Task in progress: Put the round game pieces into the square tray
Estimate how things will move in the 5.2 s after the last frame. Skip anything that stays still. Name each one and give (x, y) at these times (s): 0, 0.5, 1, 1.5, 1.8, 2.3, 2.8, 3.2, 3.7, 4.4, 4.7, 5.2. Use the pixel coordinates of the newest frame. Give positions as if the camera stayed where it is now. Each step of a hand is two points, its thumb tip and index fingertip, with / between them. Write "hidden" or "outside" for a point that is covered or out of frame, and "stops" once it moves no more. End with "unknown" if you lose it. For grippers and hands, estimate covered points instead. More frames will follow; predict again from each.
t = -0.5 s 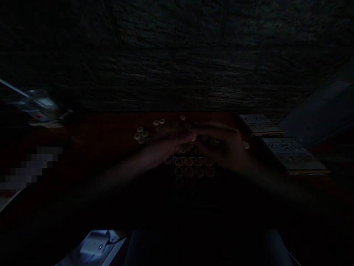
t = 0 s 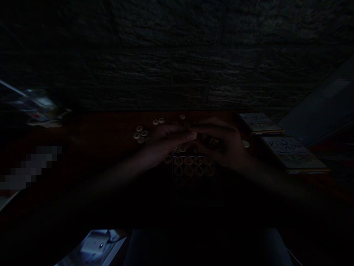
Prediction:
left hand: (195, 134)/(197, 133) (196, 137)/(195, 130) (193, 135)/(197, 127) (196, 140)/(197, 129) (196, 144)/(198, 128) (194, 136)/(196, 127) (195, 138)/(197, 128) (194, 136)/(194, 130) (195, 134)/(195, 128) (190, 132)/(191, 128) (191, 134)/(190, 126) (191, 132)/(193, 135)
right hand: (194, 143)/(187, 129) (193, 136)/(190, 127) (192, 134)/(190, 138) (191, 136)/(191, 137) (189, 140)/(191, 137) (190, 136)/(189, 136) (191, 135)/(190, 137) (194, 131)/(192, 138) (192, 142)/(190, 136) (195, 143)/(191, 133) (194, 144)/(188, 138) (213, 158)/(205, 149)

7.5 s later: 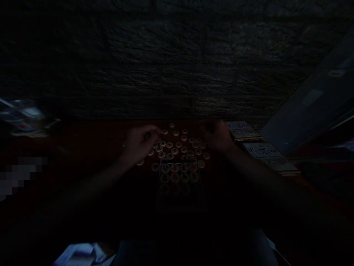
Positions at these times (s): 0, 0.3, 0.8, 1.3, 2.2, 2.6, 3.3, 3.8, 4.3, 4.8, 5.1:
left hand: (159, 131)/(162, 134) (164, 136)/(166, 137) (159, 131)/(162, 131) (161, 133)/(165, 134) (177, 146)/(176, 139) (179, 151)/(180, 144) (177, 144)/(178, 138) (179, 151)/(181, 143) (175, 140)/(177, 136) (177, 139)/(178, 139) (177, 141)/(180, 138)
right hand: (201, 127)/(196, 125) (192, 137)/(189, 137) (206, 120)/(206, 126) (191, 155)/(190, 156) (177, 146)/(174, 143) (174, 147)/(179, 146) (176, 147)/(176, 141) (171, 148)/(177, 147) (175, 144)/(175, 140) (177, 149)/(175, 140) (175, 151)/(173, 139)

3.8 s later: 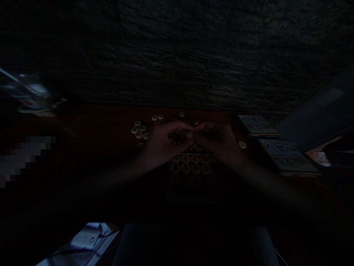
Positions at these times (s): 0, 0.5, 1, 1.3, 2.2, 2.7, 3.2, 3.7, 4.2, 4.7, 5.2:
left hand: (193, 142)/(195, 132) (190, 129)/(191, 124) (194, 128)/(193, 128) (194, 129)/(196, 127) (195, 133)/(198, 133) (196, 133)/(197, 133) (195, 133)/(198, 133) (194, 132)/(197, 133) (194, 132)/(197, 132) (194, 134)/(197, 132) (195, 136)/(198, 132)
right hand: (186, 136)/(190, 136) (190, 133)/(189, 129) (191, 139)/(189, 128) (190, 140)/(189, 127) stops

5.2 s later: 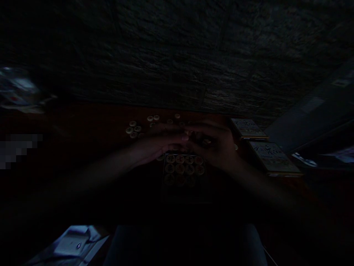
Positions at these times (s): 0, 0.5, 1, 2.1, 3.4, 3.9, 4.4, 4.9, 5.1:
right hand: (185, 143)/(182, 130) (188, 142)/(185, 130) (186, 134)/(189, 132) (186, 134)/(186, 134) (183, 141)/(187, 136) (185, 137)/(187, 135) (185, 137)/(186, 135) (188, 137)/(187, 131) (187, 134)/(187, 129)

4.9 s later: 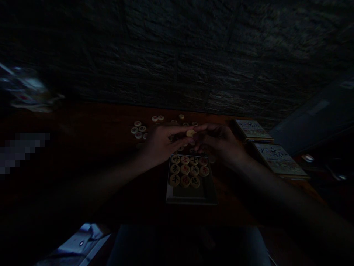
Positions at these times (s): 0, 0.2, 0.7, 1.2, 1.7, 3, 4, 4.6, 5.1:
left hand: (193, 140)/(196, 128) (192, 134)/(196, 131) (194, 128)/(192, 132) (192, 132)/(191, 128) (192, 135)/(189, 126) (185, 126)/(188, 130) (174, 117)/(178, 122) (171, 121)/(175, 124) (174, 124)/(176, 127)
right hand: (194, 137)/(193, 132) (194, 134)/(193, 130) (194, 134)/(192, 128) (193, 137)/(190, 131) (193, 145)/(186, 136) (213, 188)/(192, 186) (214, 110)/(209, 115) (210, 123)/(207, 122) (211, 125)/(207, 125)

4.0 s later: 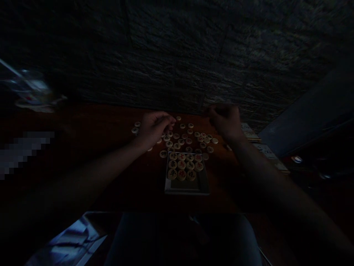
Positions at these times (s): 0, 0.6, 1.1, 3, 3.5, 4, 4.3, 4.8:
left hand: (173, 118)/(176, 123) (169, 122)/(173, 124) (172, 124)/(174, 127) (168, 121)/(172, 123) (168, 121)/(172, 124) (161, 115)/(166, 118) (164, 118)/(168, 120) (167, 117)/(170, 122)
right hand: (208, 113)/(204, 117) (205, 124)/(202, 124) (205, 126)/(202, 126) (209, 121)/(210, 130) (210, 118)/(215, 129) (205, 134)/(203, 133) (201, 140)/(201, 140) (197, 144)/(197, 143)

